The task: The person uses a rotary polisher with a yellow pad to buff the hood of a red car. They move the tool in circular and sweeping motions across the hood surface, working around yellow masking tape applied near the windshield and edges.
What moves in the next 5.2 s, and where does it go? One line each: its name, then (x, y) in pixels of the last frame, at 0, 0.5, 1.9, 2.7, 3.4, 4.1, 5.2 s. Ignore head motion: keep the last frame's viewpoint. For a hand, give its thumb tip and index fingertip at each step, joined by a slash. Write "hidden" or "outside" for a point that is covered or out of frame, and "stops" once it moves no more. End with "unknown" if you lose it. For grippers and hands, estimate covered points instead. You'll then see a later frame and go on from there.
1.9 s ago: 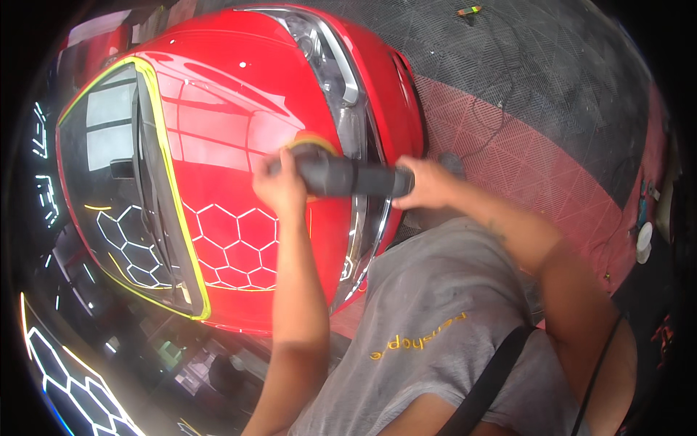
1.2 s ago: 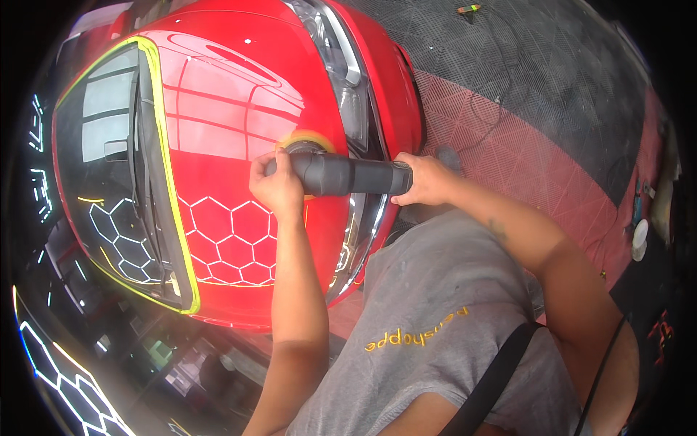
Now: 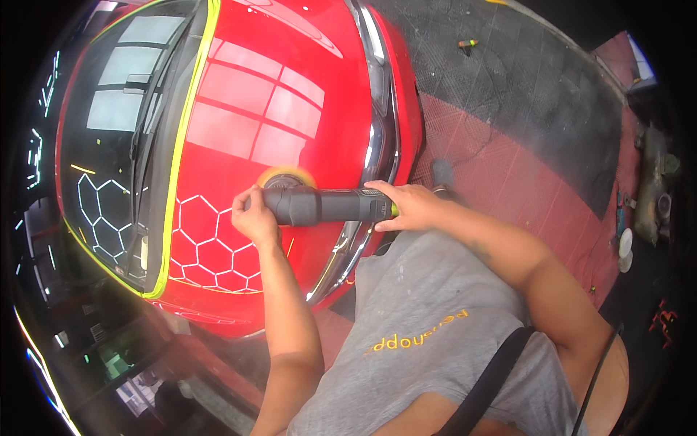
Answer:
black rotary polisher with yellow pad: (320, 205) (345, 117) (349, 99) (261, 31) (287, 51) (237, 11) (258, 33)
left hand: (254, 186)/(257, 189) (303, 95)/(302, 101) (385, 132)/(383, 139) (286, 48)/(313, 52) (319, 67)/(343, 73) (257, 14)/(286, 18) (289, 40)/(308, 48)
right hand: (380, 233)/(372, 187) (391, 143)/(369, 102) (334, 110)/(351, 86) (248, 39)/(267, 26) (276, 54)/(291, 42) (226, 20)/(244, 11) (249, 38)/(265, 29)

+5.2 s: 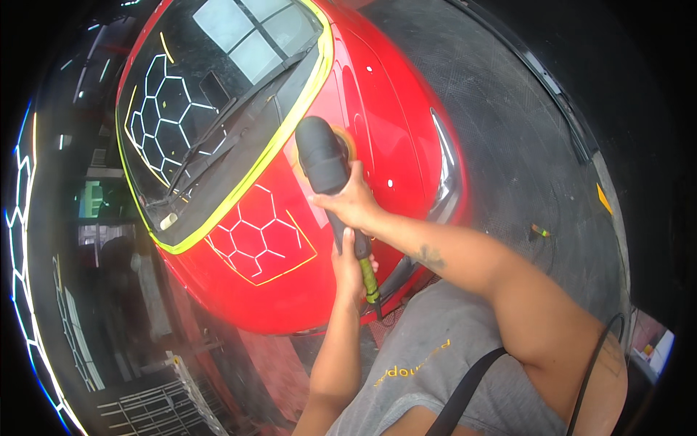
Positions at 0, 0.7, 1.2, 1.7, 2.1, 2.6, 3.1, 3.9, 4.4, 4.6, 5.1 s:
black rotary polisher with yellow pad: (330, 180) (356, 250) (373, 257) (419, 237) (416, 169) (395, 77) (390, 16) (392, 23) (391, 21) (382, 9) (388, 24)
left hand: (344, 227)/(358, 235) (368, 298)/(373, 291) (388, 258)/(389, 247) (392, 229)/(404, 215) (382, 157)/(392, 151) (367, 64)/(375, 67) (357, 11)/(371, 17) (362, 22)/(372, 27) (363, 20)/(370, 26) (356, 9)/(367, 16) (365, 22)/(376, 27)
right hand: (311, 197)/(344, 167) (351, 290)/(363, 265) (394, 288)/(399, 253) (490, 268)/(446, 214) (485, 204)/(445, 153) (463, 96)/(430, 67) (455, 17)/(415, 8) (464, 18)/(417, 16) (462, 14)/(416, 14) (454, 7)/(412, 6) (462, 15)/(415, 14)

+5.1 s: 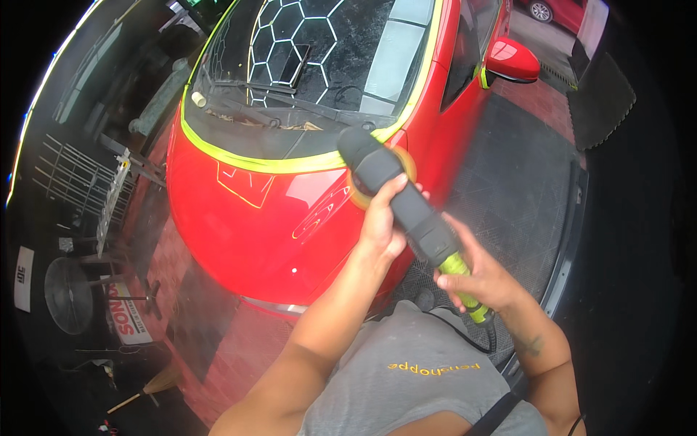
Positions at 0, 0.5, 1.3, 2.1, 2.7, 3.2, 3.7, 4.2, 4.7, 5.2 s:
black rotary polisher with yellow pad: (403, 202) (325, 229) (318, 228) (324, 231) (277, 268) (315, 236) (284, 264) (351, 231) (324, 252) (384, 206)
left hand: (397, 175)/(411, 181) (323, 209)/(334, 207) (317, 214)/(330, 212) (325, 223)/(335, 218) (272, 255)/(286, 249) (318, 223)/(326, 219) (281, 254)/(292, 249) (351, 210)/(366, 209) (323, 225)/(338, 222) (386, 179)/(394, 179)
right hand: (437, 281)/(441, 216) (356, 299)/(364, 240) (344, 295)/(356, 241) (343, 303)/(359, 250) (315, 315)/(315, 265) (343, 301)/(356, 250) (315, 320)/(322, 269) (363, 309)/(396, 258) (358, 333)/(376, 266) (410, 306)/(432, 231)

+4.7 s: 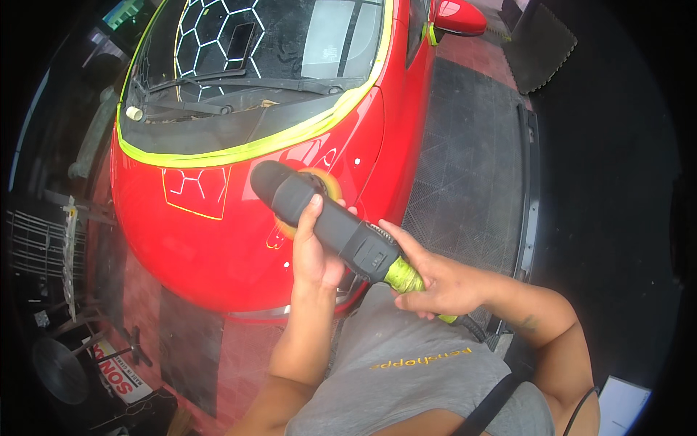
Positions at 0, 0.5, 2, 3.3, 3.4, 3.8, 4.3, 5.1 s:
black rotary polisher with yellow pad: (329, 223) (385, 157) (317, 208) (293, 222) (285, 230) (260, 251) (304, 208) (238, 245)
left hand: (319, 194)/(330, 190) (379, 129)/(382, 131) (305, 185)/(313, 181) (290, 204)/(294, 201) (282, 214)/(287, 210) (252, 237)/(266, 230) (304, 191)/(307, 187) (231, 234)/(246, 226)
right hand: (399, 302)/(390, 224) (449, 252)/(440, 173) (382, 280)/(367, 210) (365, 289)/(342, 224) (359, 295)/(335, 231) (325, 301)/(304, 241) (361, 277)/(355, 211) (294, 288)/(274, 235)

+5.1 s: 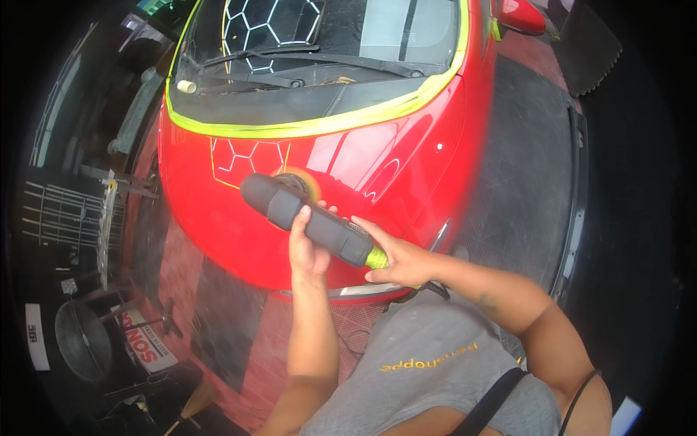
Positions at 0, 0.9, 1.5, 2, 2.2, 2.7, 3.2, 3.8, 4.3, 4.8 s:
black rotary polisher with yellow pad: (311, 220) (323, 249) (404, 206) (324, 285) (301, 290) (286, 264) (330, 214) (265, 235) (222, 205) (338, 205)
left hand: (305, 209)/(318, 202) (324, 237)/(332, 228) (415, 187)/(420, 186) (332, 284)/(338, 272) (311, 304)/(315, 285) (294, 281)/(300, 265) (339, 229)/(345, 215) (266, 256)/(279, 237) (229, 200)/(243, 193) (352, 215)/(362, 208)
right hand: (367, 269)/(354, 212) (364, 311)/(367, 252) (433, 295)/(453, 230) (366, 340)/(369, 294) (338, 341)/(343, 304) (292, 320)/(318, 299) (318, 287)/(351, 267) (265, 297)/(289, 279) (228, 272)/(247, 243) (309, 280)/(352, 266)

